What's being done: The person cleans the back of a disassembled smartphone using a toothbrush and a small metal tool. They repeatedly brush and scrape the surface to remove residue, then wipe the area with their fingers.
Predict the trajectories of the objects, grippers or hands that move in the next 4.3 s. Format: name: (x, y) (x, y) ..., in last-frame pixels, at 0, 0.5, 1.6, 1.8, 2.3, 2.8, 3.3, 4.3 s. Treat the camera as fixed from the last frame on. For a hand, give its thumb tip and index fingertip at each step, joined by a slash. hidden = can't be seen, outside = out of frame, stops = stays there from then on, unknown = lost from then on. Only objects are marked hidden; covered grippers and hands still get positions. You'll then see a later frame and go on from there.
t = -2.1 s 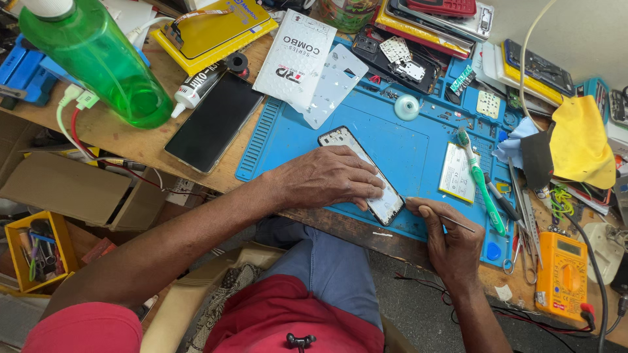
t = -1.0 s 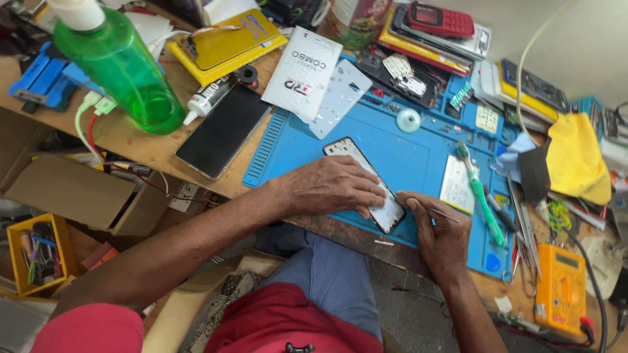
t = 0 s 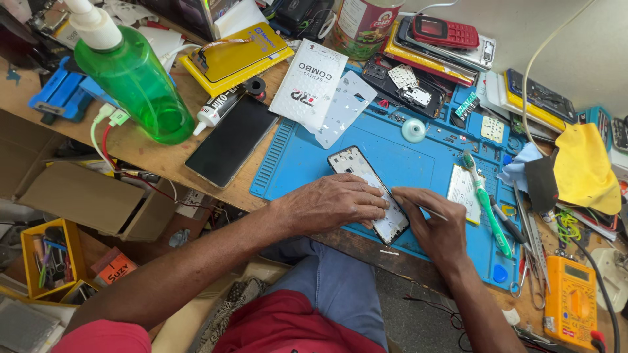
thin metal scraping tool: (424, 208) (419, 201) (417, 193) (414, 197) (410, 197) (409, 195) (404, 187) (396, 189)
right hand: (400, 200)/(395, 189) (400, 197)/(397, 186) (392, 187)/(390, 176) (394, 190)/(389, 178) (390, 188)/(385, 176) (388, 184)/(383, 172) (387, 182)/(381, 168) (374, 172)/(368, 159)

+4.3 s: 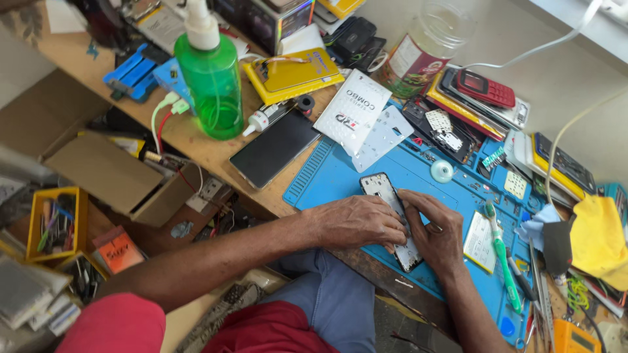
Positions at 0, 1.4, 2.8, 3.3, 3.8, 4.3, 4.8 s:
thin metal scraping tool: (424, 216) (472, 285) (455, 282) (449, 278) (439, 270) (441, 261) (438, 252)
left hand: (392, 255)/(403, 243) (394, 242)/(414, 236) (395, 246)/(410, 238) (394, 248)/(409, 237) (393, 246)/(411, 238) (392, 247)/(406, 237) (389, 250)/(405, 239)
right hand: (404, 196)/(400, 182) (451, 265)/(448, 252) (436, 264)/(434, 245) (430, 260)/(427, 241) (426, 255)/(418, 233) (423, 243)/(419, 223) (423, 238)/(418, 221)

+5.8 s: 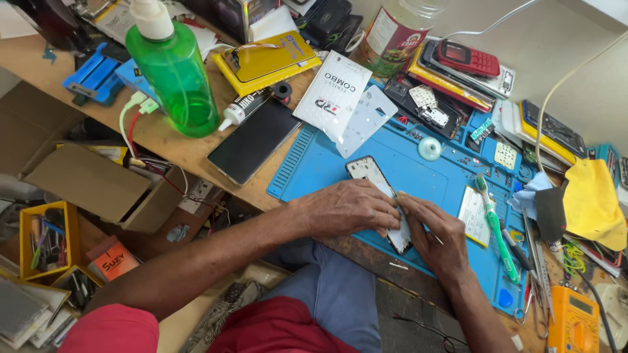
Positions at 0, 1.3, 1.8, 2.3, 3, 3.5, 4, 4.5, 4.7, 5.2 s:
thin metal scraping tool: (426, 227) (428, 217) (419, 207) (427, 210) (420, 208) (416, 208) (412, 200) (415, 206) (410, 195) (407, 188)
right hand: (407, 214)/(401, 197) (405, 203)/(401, 191) (398, 198)/(393, 184) (404, 194)/(399, 184) (397, 197)/(394, 183) (398, 197)/(392, 183) (395, 193)/(389, 178) (395, 187)/(388, 172) (395, 188)/(387, 176) (394, 181)/(386, 167)

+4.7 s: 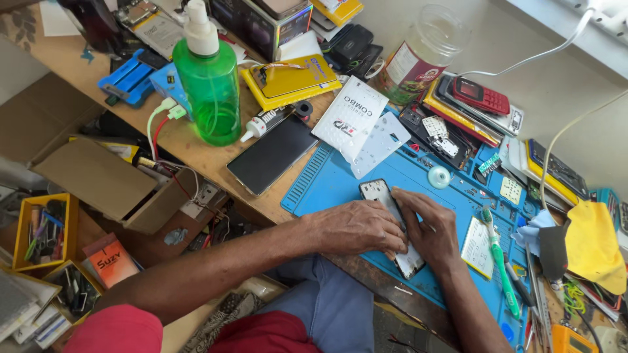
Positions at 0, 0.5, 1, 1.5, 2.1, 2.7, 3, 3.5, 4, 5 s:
green and white toothbrush: (500, 261) (500, 261) (500, 261) (500, 261) (500, 261) (500, 261) (500, 261) (500, 261) (475, 268) (411, 221)
thin metal scraping tool: (418, 216) (415, 209) (416, 205) (416, 203) (421, 204) (419, 199) (416, 199) (479, 260) (476, 253) (468, 237)
left hand: (392, 260)/(404, 251) (388, 261)/(400, 253) (387, 263)/(401, 255) (387, 263)/(401, 256) (389, 260)/(403, 256) (389, 264)/(405, 255) (387, 265)/(402, 256) (388, 257)/(410, 252) (386, 257)/(401, 257) (379, 277)/(391, 256)
right hand: (403, 209)/(397, 195) (403, 202)/(396, 187) (398, 195)/(392, 184) (395, 192)/(390, 182) (402, 186)/(398, 181) (401, 190)/(397, 181) (398, 189)/(394, 180) (491, 255)/(494, 256) (487, 262)/(494, 254) (417, 228)/(397, 204)

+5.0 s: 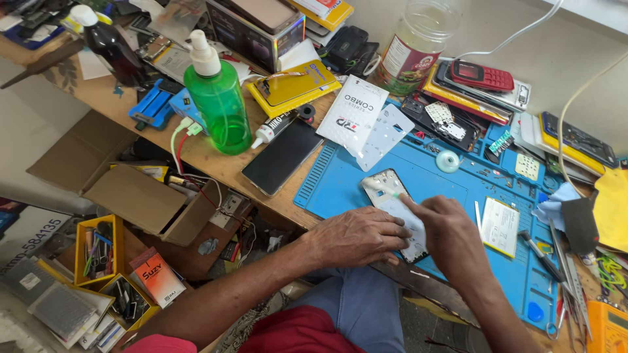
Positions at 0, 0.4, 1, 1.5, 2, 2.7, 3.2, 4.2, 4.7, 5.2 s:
disassembled smartphone frame: (396, 215) (402, 218) (398, 219) (399, 218) (399, 218) (402, 223) (386, 206) (330, 159) (414, 231) (404, 232)
green and white toothbrush: (422, 212) (442, 194) (466, 218) (460, 214) (458, 234) (511, 300) (511, 315) outside (537, 323) (476, 256)
left hand: (394, 269)/(404, 248) (395, 271)/(406, 248) (387, 264)/(404, 249) (389, 263)/(402, 247) (387, 260)/(403, 247) (378, 235)/(425, 206) (410, 191)/(387, 217) (331, 192)/(326, 130) (402, 253)/(413, 203) (395, 257)/(405, 208)
right hand: (429, 219)/(406, 197) (445, 207)/(427, 188) (474, 227)/(451, 209) (478, 230)/(450, 216) (484, 255)/(452, 232) (525, 332)/(519, 299) (523, 344)/(526, 315) outside/(565, 347) (521, 314)/(527, 291) (459, 253)/(452, 236)

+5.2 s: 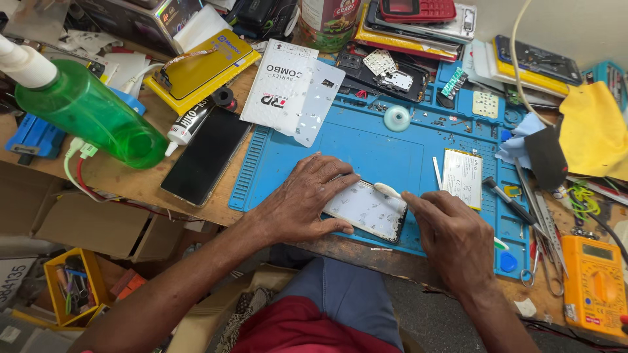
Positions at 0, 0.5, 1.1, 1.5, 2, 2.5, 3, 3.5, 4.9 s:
disassembled smartphone frame: (357, 206) (354, 210) (364, 230) (370, 236) (374, 233) (374, 233) (369, 233) stops
green and white toothbrush: (437, 216) (488, 218) (491, 223) stops
thin metal scraping tool: (439, 179) (439, 179) (476, 232) (410, 246) (391, 245) (383, 245) (395, 234) (393, 233) (374, 234)
left hand: (350, 235)/(355, 178) (349, 240)/(351, 184) (336, 260)/(328, 203) (344, 284)/(333, 220) (348, 282)/(333, 220) (348, 282)/(332, 217) (345, 280)/(331, 217) stops
right hand: (419, 216)/(409, 199) (451, 216)/(453, 200) (460, 226)/(473, 216) (382, 230)/(388, 225) (367, 229)/(372, 225) (362, 228)/(367, 225) (372, 224)/(373, 222) (374, 221)/(378, 222) (366, 212)/(369, 213)

